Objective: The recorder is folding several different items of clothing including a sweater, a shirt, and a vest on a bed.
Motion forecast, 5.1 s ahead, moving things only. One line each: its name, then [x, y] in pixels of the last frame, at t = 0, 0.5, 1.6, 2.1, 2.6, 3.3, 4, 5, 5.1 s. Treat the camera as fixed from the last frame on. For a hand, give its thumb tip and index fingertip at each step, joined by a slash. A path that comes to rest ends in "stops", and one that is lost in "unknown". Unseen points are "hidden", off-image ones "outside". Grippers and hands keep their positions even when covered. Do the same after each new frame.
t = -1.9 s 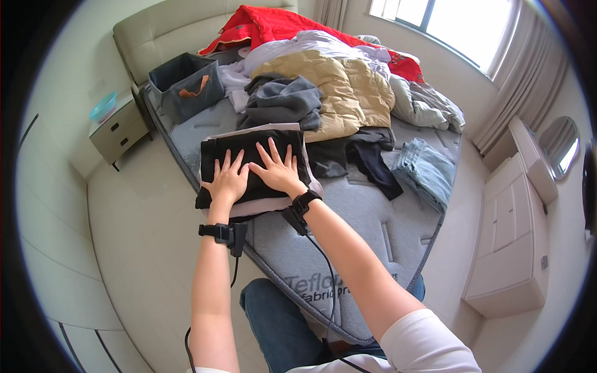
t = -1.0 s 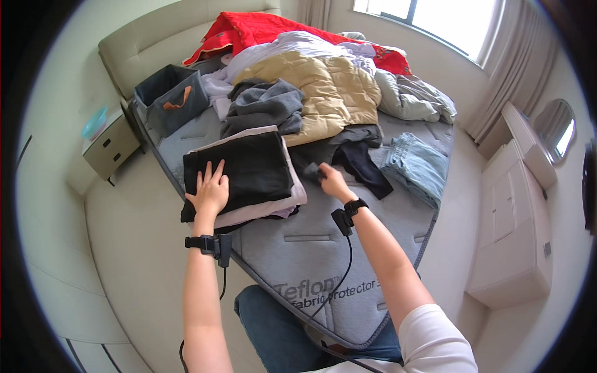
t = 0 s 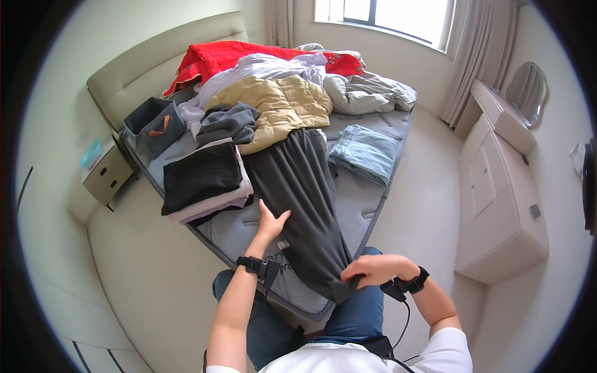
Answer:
dark gray sweater with white lace trim: [303, 207] [310, 218] [259, 233] [194, 225] [193, 258] [303, 268] [305, 260] [325, 261] [319, 263]
left hand: [289, 208]/[263, 198] [306, 252]/[303, 245] [212, 220]/[207, 214] [100, 144]/[100, 137] [32, 177]/[33, 161] [231, 202]/[225, 198] [349, 235]/[341, 210] [356, 244]/[348, 212] unknown
right hand: [357, 285]/[346, 280] [350, 251]/[335, 245] [316, 167]/[317, 156] [330, 175]/[329, 150] [482, 51]/[462, 24] [354, 182]/[355, 172] [373, 241]/[369, 242] [430, 263]/[428, 265] [432, 272]/[429, 271]

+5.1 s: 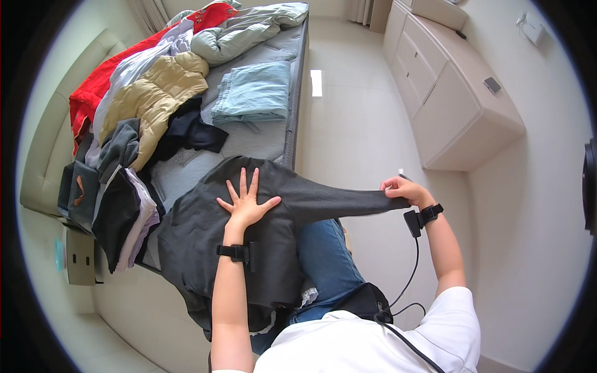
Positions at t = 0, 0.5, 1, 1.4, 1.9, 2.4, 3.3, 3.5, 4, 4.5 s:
dark gray sweater with white lace trim: [254, 238] [256, 235] [257, 238] [257, 238] [252, 240] [248, 240] [237, 246] [233, 256] [233, 250] [234, 250]
right hand: [387, 193]/[384, 192] [414, 223]/[414, 223] [427, 209]/[424, 203] [409, 211]/[409, 205] [319, 174]/[316, 165] [320, 186]/[325, 176] [281, 151]/[282, 147] [215, 195]/[217, 192] [260, 197]/[254, 184] [250, 203]/[240, 184]

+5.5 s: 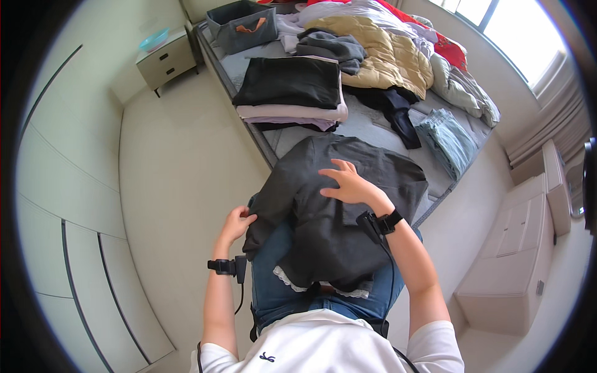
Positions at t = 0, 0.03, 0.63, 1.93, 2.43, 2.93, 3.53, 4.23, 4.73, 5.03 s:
dark gray sweater with white lace trim: [340, 207] [339, 206] [340, 207] [332, 206] [344, 206] [345, 207] [344, 208] [354, 210] [351, 210] [350, 210]
left hand: [258, 213]/[250, 210] [257, 213]/[251, 210] [231, 204]/[228, 177] [166, 208]/[167, 207] [220, 158]/[218, 160] [280, 151]/[284, 157] [240, 178]/[242, 180] [357, 141]/[347, 133] [355, 178]/[353, 163] [338, 187]/[334, 161]
right hand: [324, 191]/[321, 170] [321, 189]/[318, 169] [263, 171]/[250, 157] [305, 145]/[307, 127] [289, 191]/[296, 145] [293, 175]/[299, 140] [293, 170]/[294, 144] [384, 160]/[377, 153] [375, 187]/[374, 174] [348, 207]/[353, 176]

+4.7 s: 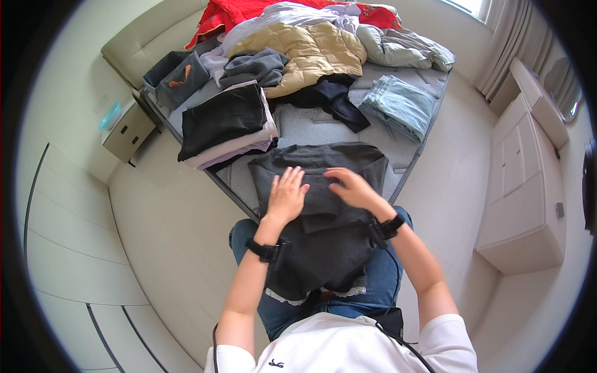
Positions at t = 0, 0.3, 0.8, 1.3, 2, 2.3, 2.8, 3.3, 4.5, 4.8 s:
dark gray sweater with white lace trim: [317, 214] [319, 214] [319, 220] [322, 221] [323, 248] [319, 226] [320, 193] stops
left hand: [308, 184]/[303, 170] [298, 198]/[286, 174] [267, 235]/[262, 221] [295, 278]/[291, 260] [262, 311]/[242, 302] [252, 255]/[256, 239] [247, 163]/[256, 160] [296, 183]/[302, 177] [334, 214]/[330, 188] [340, 219]/[334, 194]
right hand: [331, 185]/[326, 172] [314, 212]/[309, 182] [377, 202]/[377, 189] [363, 265]/[364, 249] [400, 300]/[385, 282] [410, 235]/[401, 222] [387, 150]/[378, 144] [344, 185]/[336, 176] [385, 179]/[394, 165] [378, 185]/[389, 177]

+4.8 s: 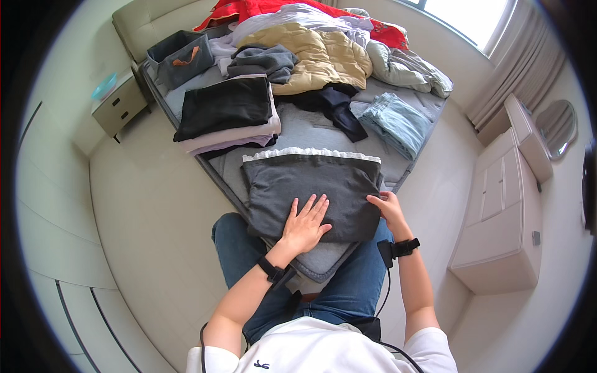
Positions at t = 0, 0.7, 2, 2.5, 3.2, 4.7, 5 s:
dark gray sweater with white lace trim: [314, 196] [283, 189] [309, 189] stops
left hand: [330, 223]/[327, 198] [258, 196]/[278, 195] [306, 213]/[304, 205] [272, 183]/[277, 178] [307, 188]/[303, 166] [274, 165]/[258, 163] [281, 173]/[264, 169]
right hand: [369, 195]/[378, 189] [275, 170]/[290, 147] [350, 193]/[350, 177] [338, 223]/[336, 212] [304, 200]/[312, 174] [340, 204]/[351, 183] [348, 192]/[352, 182]

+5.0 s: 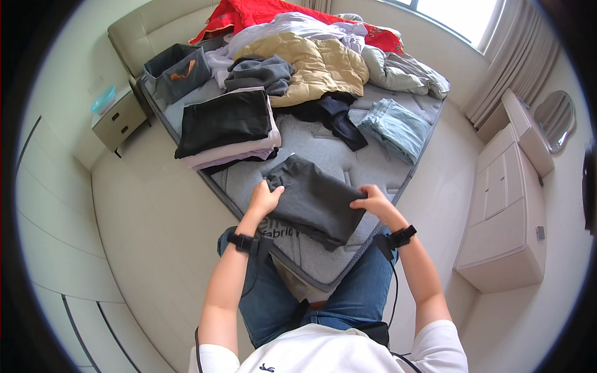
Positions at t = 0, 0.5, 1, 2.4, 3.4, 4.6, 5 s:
dark gray sweater with white lace trim: [313, 200] [323, 196] [322, 196] [219, 118] [223, 118] stops
black vest: [332, 114] [332, 114] [332, 114] [332, 114] [332, 114] [323, 129] [332, 193]
left hand: [284, 185]/[268, 181] [316, 190]/[308, 166] [308, 192]/[289, 172] [198, 115]/[183, 105] unknown
right hand: [352, 201]/[355, 191] [323, 187]/[325, 166] [336, 187]/[356, 167] [257, 112]/[275, 99] [226, 129]/[231, 113] [337, 152]/[329, 145] [354, 227]/[356, 215]

